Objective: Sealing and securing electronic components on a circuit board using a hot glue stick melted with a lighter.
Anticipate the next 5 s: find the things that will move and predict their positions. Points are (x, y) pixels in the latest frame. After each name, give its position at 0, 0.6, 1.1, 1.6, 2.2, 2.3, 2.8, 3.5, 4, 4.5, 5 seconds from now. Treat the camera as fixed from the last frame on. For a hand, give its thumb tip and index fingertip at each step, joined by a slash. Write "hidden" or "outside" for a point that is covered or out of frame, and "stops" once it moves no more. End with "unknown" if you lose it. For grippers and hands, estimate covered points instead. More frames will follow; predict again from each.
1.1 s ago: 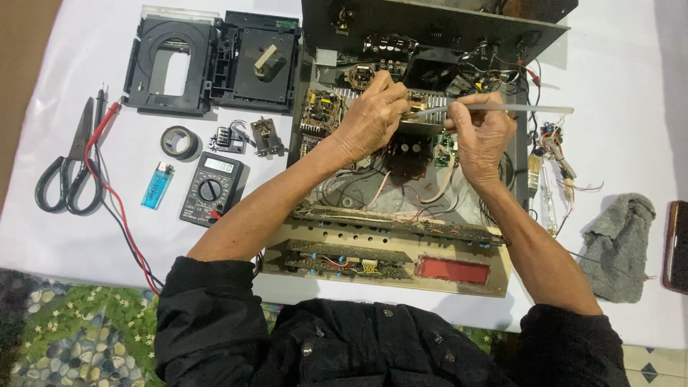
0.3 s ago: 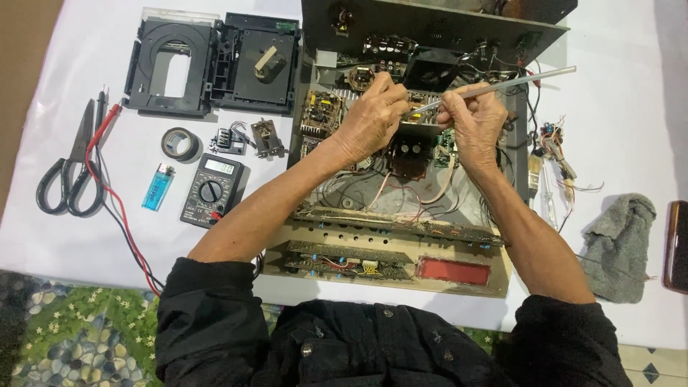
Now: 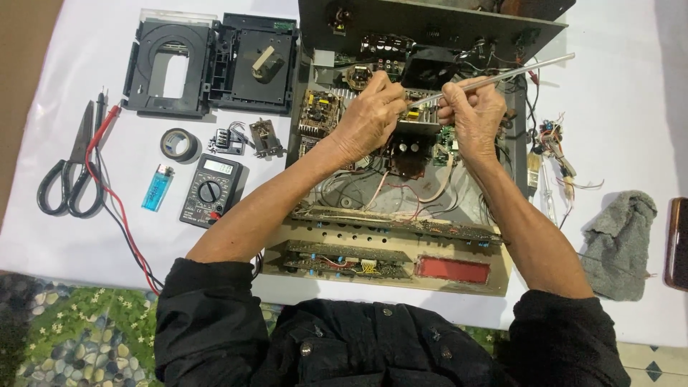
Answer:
translucent hot glue stick: (492, 78) (498, 98) (479, 143) (432, 182) (438, 189) (460, 168) (481, 136) (502, 110) (527, 111) (519, 115) (508, 119)
right hand: (447, 84)/(451, 88) (445, 99)/(450, 103) (422, 121)/(427, 123) (409, 160)/(412, 156) (421, 171)/(413, 168) (432, 151)/(425, 152) (427, 123)/(431, 123) (449, 101)/(454, 102) (473, 98)/(483, 99) (465, 104)/(474, 105) (455, 107)/(461, 108)

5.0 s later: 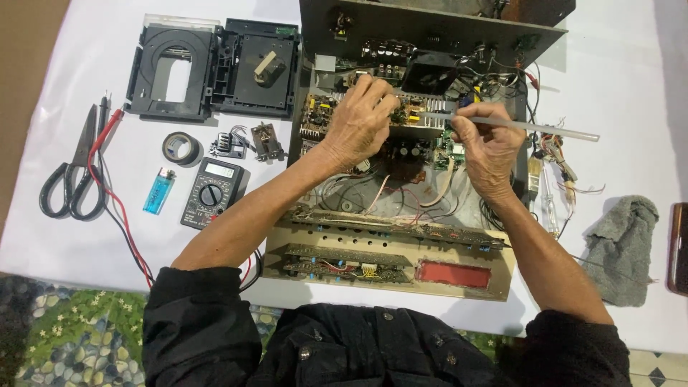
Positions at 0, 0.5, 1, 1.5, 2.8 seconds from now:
translucent hot glue stick: (507, 124) (495, 115) (494, 121) (514, 121) hidden
left hand: (382, 117)/(390, 108) (385, 122)/(389, 106) (388, 123)/(392, 111) (387, 124)/(391, 112) (167, 113)/(186, 98)
right hand: (455, 111)/(461, 113) (446, 108)/(445, 108) (448, 112)/(446, 113) (469, 108)/(467, 111) (435, 147)/(446, 116)

